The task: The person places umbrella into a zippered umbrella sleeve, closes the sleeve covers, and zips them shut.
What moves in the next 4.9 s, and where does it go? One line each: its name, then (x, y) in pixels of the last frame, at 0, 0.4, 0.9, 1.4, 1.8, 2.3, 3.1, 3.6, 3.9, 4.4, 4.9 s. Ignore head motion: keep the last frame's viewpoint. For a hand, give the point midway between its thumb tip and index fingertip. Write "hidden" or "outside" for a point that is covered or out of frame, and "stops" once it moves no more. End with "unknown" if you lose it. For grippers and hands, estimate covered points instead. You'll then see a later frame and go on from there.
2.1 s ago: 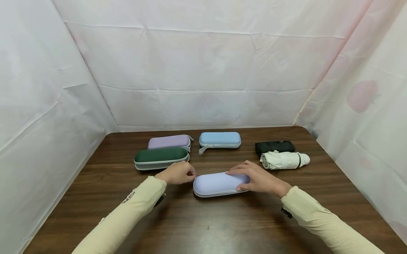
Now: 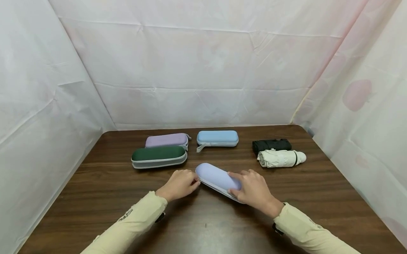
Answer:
lavender-blue zippered umbrella case: (221, 183) (225, 184) (223, 188) (221, 191) (219, 193) (218, 194) (210, 197) (211, 192) (211, 190) (214, 187) (215, 187)
left hand: (195, 186) (194, 187) (194, 186) (196, 185) (197, 186) (197, 187) (198, 190) (190, 191) (186, 191) (182, 196) (182, 200)
right hand: (228, 184) (226, 174) (216, 185) (215, 183) (213, 183) (217, 188) (216, 191) (218, 186) (219, 185) (223, 187) (222, 187)

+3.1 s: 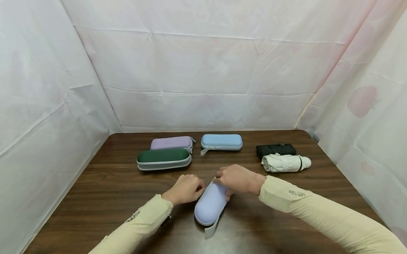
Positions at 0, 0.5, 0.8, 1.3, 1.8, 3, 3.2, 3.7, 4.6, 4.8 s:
lavender-blue zippered umbrella case: (213, 199) (214, 194) (214, 193) (217, 189) (219, 189) (220, 186) (221, 187) (224, 187) (225, 178) (226, 171)
left hand: (202, 192) (193, 193) (190, 193) (186, 197) (186, 201) (199, 205) (196, 205) (197, 189) (200, 179) (201, 171)
right hand: (220, 193) (221, 189) (223, 188) (226, 189) (226, 190) (226, 189) (227, 189) (243, 187) (245, 178) (245, 171)

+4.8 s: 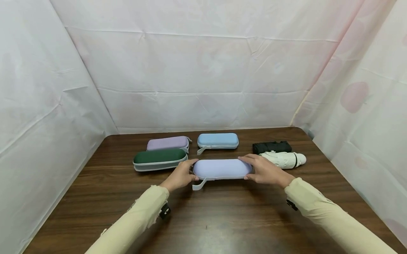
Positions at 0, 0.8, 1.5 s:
lavender-blue zippered umbrella case: (222, 169) (223, 155) (224, 154)
left hand: (197, 170) (200, 155) (201, 154)
right hand: (241, 169) (240, 154) (240, 153)

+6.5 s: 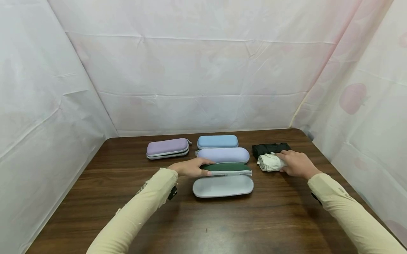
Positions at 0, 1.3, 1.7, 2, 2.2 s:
white folded umbrella: hidden (278, 172) (265, 181) (249, 184) (241, 185)

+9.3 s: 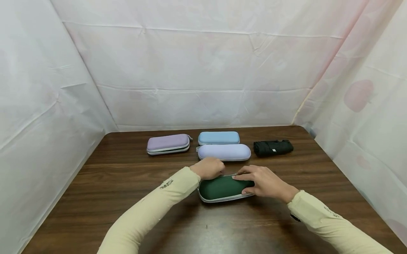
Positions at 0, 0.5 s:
left hand: (221, 177) (203, 179)

